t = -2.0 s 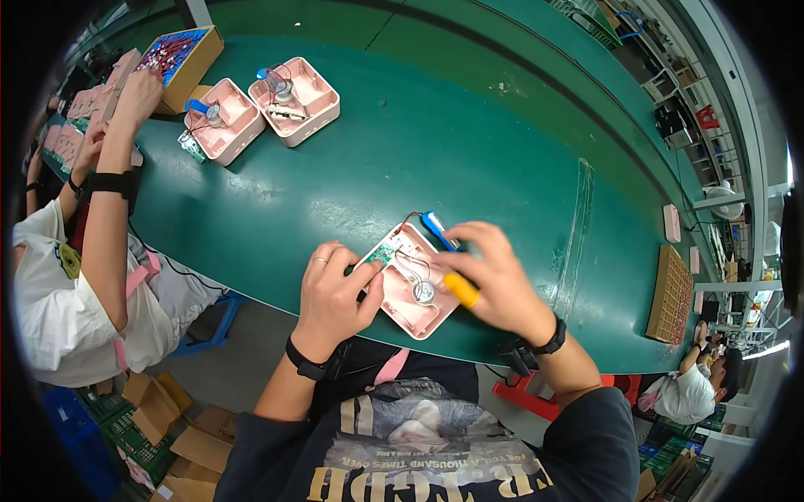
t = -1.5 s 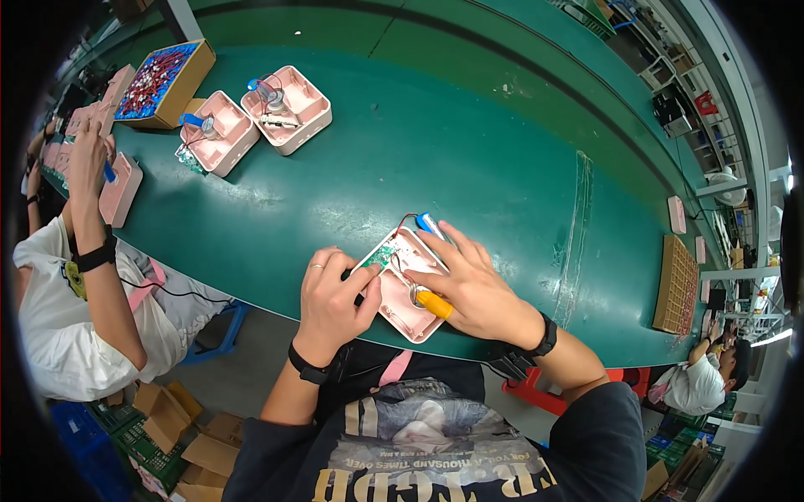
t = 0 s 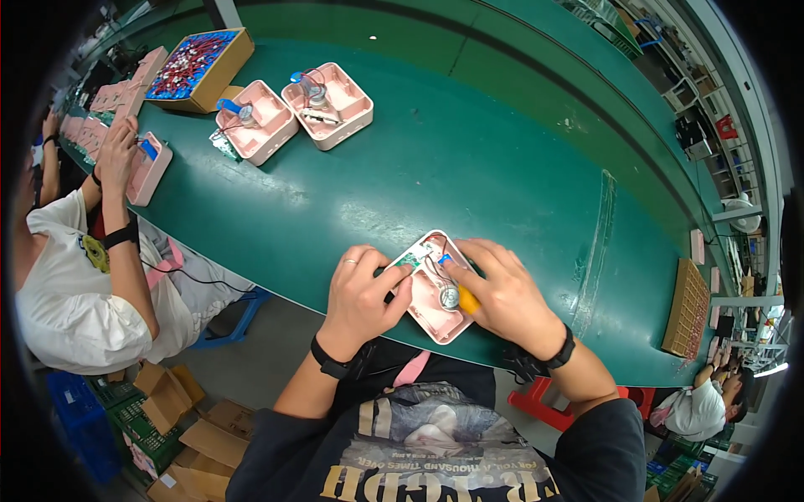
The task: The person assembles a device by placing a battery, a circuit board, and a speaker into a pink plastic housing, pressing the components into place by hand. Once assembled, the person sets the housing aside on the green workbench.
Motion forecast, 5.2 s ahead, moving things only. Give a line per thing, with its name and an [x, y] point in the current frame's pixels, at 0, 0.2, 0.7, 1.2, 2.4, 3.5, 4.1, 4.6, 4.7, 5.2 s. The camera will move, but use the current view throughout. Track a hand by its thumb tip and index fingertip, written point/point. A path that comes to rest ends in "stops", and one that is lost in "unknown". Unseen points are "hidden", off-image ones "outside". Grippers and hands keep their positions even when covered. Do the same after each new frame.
pink plastic housing: [435, 287] [433, 292] [445, 284] [548, 102] hidden [598, 117] stops
pink plastic housing: [328, 105] [328, 105] [328, 105] [334, 126] [409, 203] [403, 216] [397, 220] [401, 233] stops
blue battery: [447, 265] [452, 269] [466, 267] [559, 100] hidden hidden hidden [613, 127] stops
blue battery: [298, 78] [298, 78] [298, 78] [309, 99] [426, 165] [446, 194] [428, 161] [433, 168] stops
green circuit board: [320, 117] [320, 117] [320, 117] hidden hidden [381, 211] [370, 202] [388, 210] [390, 211] [391, 200]
left hand: [402, 280]/[404, 271] [407, 288]/[405, 277] [402, 263]/[399, 234] [335, 181]/[339, 158] [416, 259]/[372, 199] [388, 224]/[377, 218] [362, 214]/[361, 219] [370, 209]/[371, 213] [373, 210]/[373, 213] [374, 247]/[349, 200]
right hand: [462, 298]/[449, 263] [444, 330]/[450, 269] [450, 327]/[466, 252] [548, 118]/[559, 84] [504, 149]/[500, 106] [434, 213]/[424, 195] [434, 173]/[414, 149] [419, 216]/[403, 204] [416, 221]/[402, 210] [423, 213]/[414, 201]

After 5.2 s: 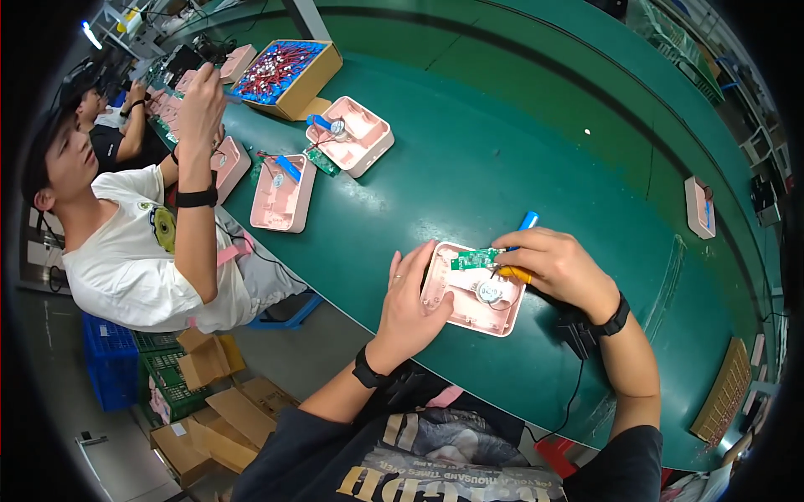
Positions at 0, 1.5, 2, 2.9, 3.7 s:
pink plastic housing: [474, 290] [480, 320] [476, 301] [448, 270] [454, 268]
blue battery: [526, 225] [526, 225] [501, 231] [464, 219] [464, 219]
green circuit board: [474, 260] [457, 286] [456, 268] [424, 241] [429, 243]
left hand: [445, 294]/[431, 241] [454, 300]/[461, 269] [443, 287]/[450, 276] [414, 264]/[415, 259] [425, 269]/[424, 264]
right hand: [504, 275]/[498, 260] [488, 287]/[484, 275] [507, 252]/[495, 242] [487, 275]/[473, 276] [507, 249]/[496, 241]

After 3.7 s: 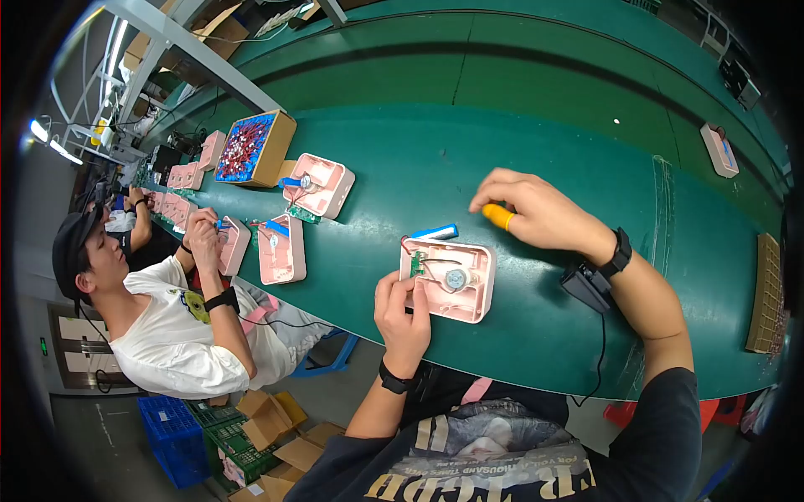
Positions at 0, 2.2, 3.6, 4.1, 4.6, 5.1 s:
pink plastic housing: [446, 280] [458, 285] [498, 159] [602, 81] [651, 104] [651, 104]
pink plastic housing: [319, 186] [319, 186] [319, 186] [357, 213] [415, 282] [421, 275]
blue battery: [435, 233] [462, 264] [517, 151] [603, 122] [662, 106] [662, 106]
blue battery: [291, 182] [291, 182] [291, 182] [329, 199] [442, 253] [436, 218]
green circuit board: [416, 264] [441, 268] [485, 143] hidden hidden hidden
green circuit board: [304, 215] [304, 215] hidden hidden [421, 238] hidden
left hand: [419, 287]/[417, 283] [446, 286]/[439, 284] [355, 246]/[324, 216] [369, 258]/[351, 239] [403, 284]/[388, 261] [399, 242]/[402, 222]
right hand: [481, 249]/[471, 244] [484, 271]/[465, 253] [510, 192]/[517, 142] [575, 85]/[604, 76] [449, 260]/[436, 233] [436, 231]/[425, 211]

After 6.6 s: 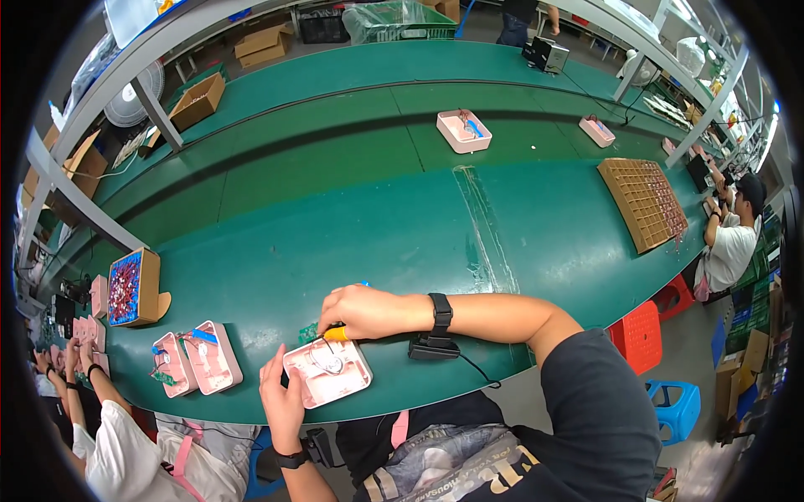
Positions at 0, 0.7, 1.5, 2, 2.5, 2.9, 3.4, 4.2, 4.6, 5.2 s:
pink plastic housing: [327, 371] [323, 369] [334, 372] [335, 375] [341, 376] [347, 373] [347, 375] [348, 378] [349, 376] [342, 380]
green circuit board: [309, 333] [311, 327] [325, 350] [330, 356] [335, 359] [340, 351] stops
left hand: [292, 371]/[281, 346] [287, 368]/[279, 344] [332, 368]/[311, 340] [339, 363]/[322, 344] [345, 366]/[325, 348] [344, 367]/[339, 356] [345, 366]/[337, 356] [346, 366]/[339, 360] [344, 367]/[340, 360] [345, 364]/[329, 354]
right hand: [336, 336]/[327, 331] [335, 333]/[327, 324] [344, 338]/[331, 331] [349, 345]/[338, 340] [357, 346]/[344, 341] [363, 342]/[350, 339] [363, 345]/[350, 340] [368, 344]/[356, 341] stops

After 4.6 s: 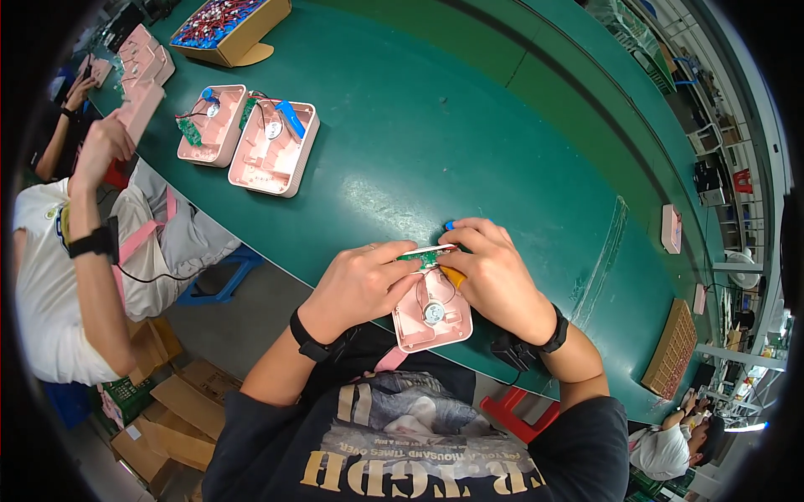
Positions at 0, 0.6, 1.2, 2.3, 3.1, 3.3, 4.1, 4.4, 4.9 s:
pink plastic housing: [431, 300] [431, 301] [430, 302] [432, 302] [429, 275] [429, 273] [422, 268] stops
blue battery: [450, 226] [450, 226] [450, 226] [450, 226] [461, 223] [455, 234] [399, 224] stops
green circuit board: [421, 260] [426, 264] [426, 264] [425, 261] [401, 246] [400, 246] [393, 234] stops
left hand: [411, 276]/[414, 266] [419, 277]/[417, 256] [418, 280]/[410, 255] [413, 280]/[411, 271] [398, 264]/[390, 263] [399, 264]/[390, 263] [385, 258]/[380, 255] [386, 256]/[381, 252] [392, 257]/[391, 252]
right hand: [456, 274]/[444, 261] [457, 271]/[448, 259] [457, 273]/[450, 262] [458, 274]/[447, 261] [473, 237]/[471, 211] [472, 244]/[470, 218] [453, 294]/[440, 279] [462, 281]/[455, 267] [427, 292]/[431, 254]

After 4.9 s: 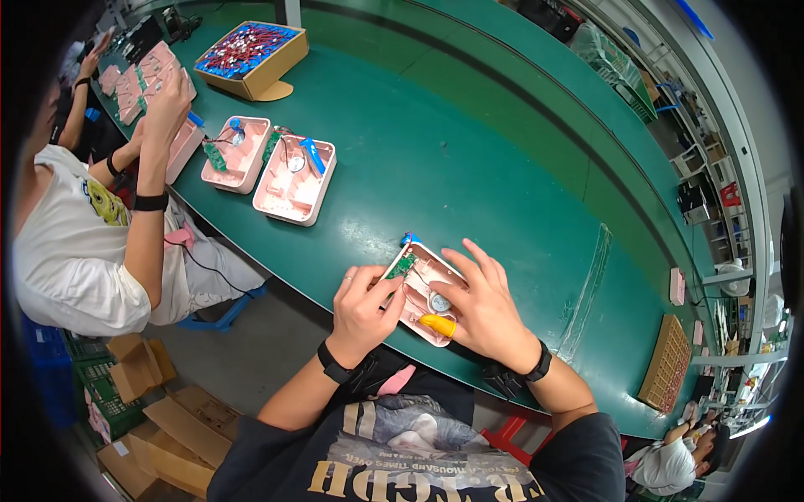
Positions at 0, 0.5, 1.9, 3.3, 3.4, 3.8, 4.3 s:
pink plastic housing: [427, 294] [429, 316] [426, 305] [427, 301] [426, 301] [424, 299] [492, 189]
blue battery: [410, 240] [440, 261] [437, 291] [428, 277] [427, 278] [425, 274] [526, 188]
green circuit board: [402, 267] [404, 289] [400, 283] [400, 285] [400, 284] [396, 281] [482, 166]
left hand: [397, 288]/[397, 282] [401, 302]/[397, 299] [400, 296]/[393, 295] [404, 296]/[395, 296] [404, 295]/[395, 295] [401, 294]/[393, 293] [297, 240]/[277, 222]
right hand: [430, 319]/[433, 284] [443, 272]/[432, 254] [430, 298]/[421, 276] [449, 290]/[433, 268] [450, 292]/[433, 266] [440, 333]/[439, 281] [488, 217]/[508, 178]

